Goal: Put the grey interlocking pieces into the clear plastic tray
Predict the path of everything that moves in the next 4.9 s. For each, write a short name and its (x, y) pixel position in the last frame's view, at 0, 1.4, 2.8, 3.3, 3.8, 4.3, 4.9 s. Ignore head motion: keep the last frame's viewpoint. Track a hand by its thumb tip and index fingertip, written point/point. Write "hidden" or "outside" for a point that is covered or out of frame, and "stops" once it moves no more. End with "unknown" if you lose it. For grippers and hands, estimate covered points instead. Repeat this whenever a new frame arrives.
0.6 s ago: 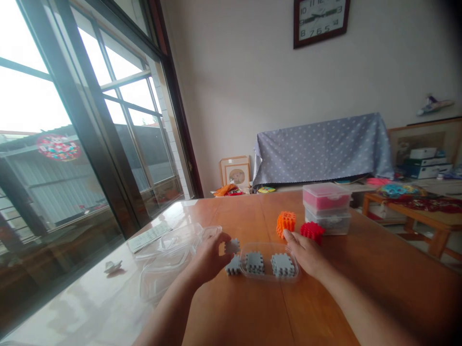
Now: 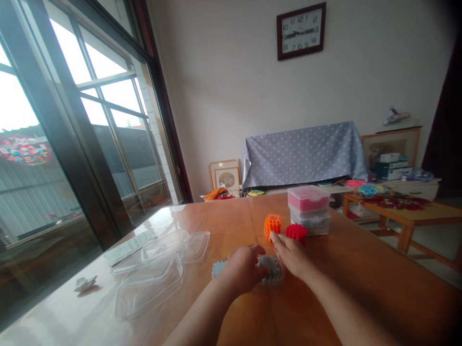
grey interlocking piece: (219, 267) (218, 269) (242, 263) stops
grey interlocking piece: hidden hidden hidden (219, 269) (219, 272) (217, 272) (265, 260)
left hand: (264, 271)/(266, 257) (217, 282)/(221, 262) (232, 265)/(241, 264) (216, 280)/(221, 261) (220, 288)/(221, 262) (215, 282)/(218, 269) (265, 269)/(265, 259)

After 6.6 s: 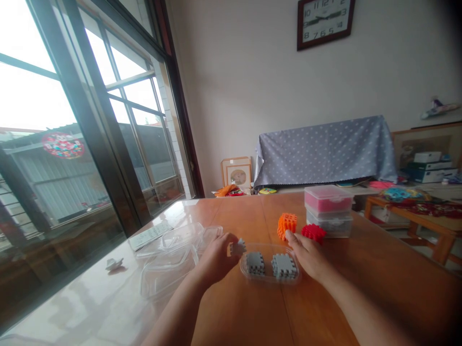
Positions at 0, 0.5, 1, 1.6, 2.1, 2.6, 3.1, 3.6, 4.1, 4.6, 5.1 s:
grey interlocking piece: (238, 248) (255, 258) (251, 259) stops
clear plastic tray: (270, 266) (270, 266) (270, 266) (269, 264) (261, 265) (256, 268) stops
clear plastic lid: (209, 238) (209, 238) (209, 238) (209, 238) (209, 238) (209, 238) (209, 238) (207, 241) (215, 240) (218, 240) (221, 240)
left hand: (235, 257)/(239, 247) (252, 262)/(259, 255) (263, 265)/(269, 267) (253, 253)/(256, 244) (239, 245)/(240, 251) (233, 243)/(232, 256) (217, 245)/(221, 245) (211, 255)/(213, 254) (223, 252)/(219, 247) (224, 250)/(214, 241) (230, 251)/(214, 237)
right hand: (287, 233)/(290, 250) (287, 235)/(289, 247) (285, 258)/(280, 239) (284, 246)/(284, 244) (279, 247)/(277, 244) (280, 245)/(277, 248) (284, 240)/(281, 245) (283, 240)/(279, 246) (281, 240)/(278, 246) (277, 245)/(277, 256) (276, 247)/(276, 256)

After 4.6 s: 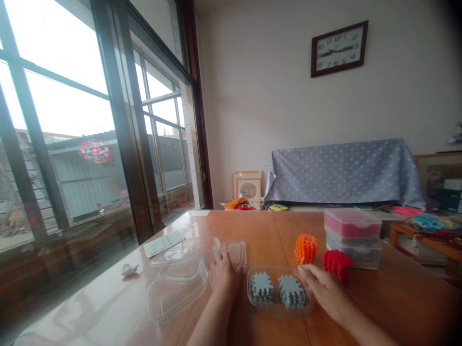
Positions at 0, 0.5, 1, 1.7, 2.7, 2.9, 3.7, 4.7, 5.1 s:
clear plastic lid: (233, 256) (235, 256) (236, 254) (237, 256) (280, 277) (280, 281) (279, 284) (276, 281) (274, 279)
left hand: (240, 267)/(229, 256) (246, 269)/(229, 251) (233, 265)/(227, 245) (232, 253)/(221, 240) (254, 288)/(260, 277) (248, 270)/(251, 263) unknown

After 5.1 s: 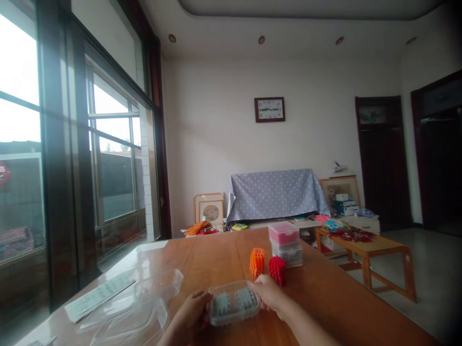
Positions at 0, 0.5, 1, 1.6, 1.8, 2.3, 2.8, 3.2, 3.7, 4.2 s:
clear plastic tray: (233, 305) (263, 315) (321, 318) (318, 282) (315, 277) stops
clear plastic lid: (233, 298) (262, 305) (318, 306) (317, 275) stops
left hand: (215, 296)/(208, 303) (243, 302)/(234, 313) (294, 299)/(290, 314) (253, 309)/(251, 315) (252, 314)/(251, 320) (250, 316)/(252, 321) (248, 296)/(242, 280) (256, 284)/(242, 256) (260, 278)/(244, 248) (260, 276)/(245, 247)
right hand: (249, 283)/(254, 291) (282, 292)/(287, 306) (309, 344)/(308, 313) (316, 299)/(307, 286) (311, 293)/(303, 280) (312, 292)/(305, 272) (270, 299)/(264, 300) (260, 303)/(257, 308) (260, 306)/(254, 309) (259, 307)/(254, 310)

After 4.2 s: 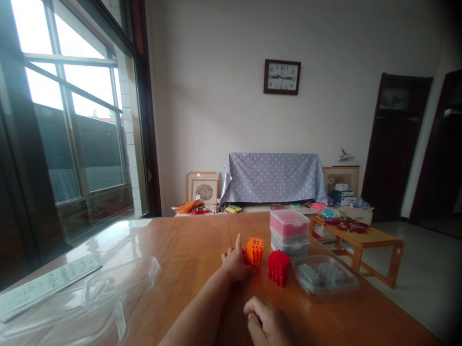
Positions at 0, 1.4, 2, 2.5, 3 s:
stack of orange interlocking pieces: (253, 253) (202, 278) (191, 284) (181, 290) (178, 293)
left hand: (255, 272)/(239, 235) (199, 302)/(190, 260) unknown
right hand: (254, 317)/(246, 320) (252, 320)/(248, 328) (244, 319)/(237, 307) (192, 286)/(204, 258) (189, 281)/(194, 260)

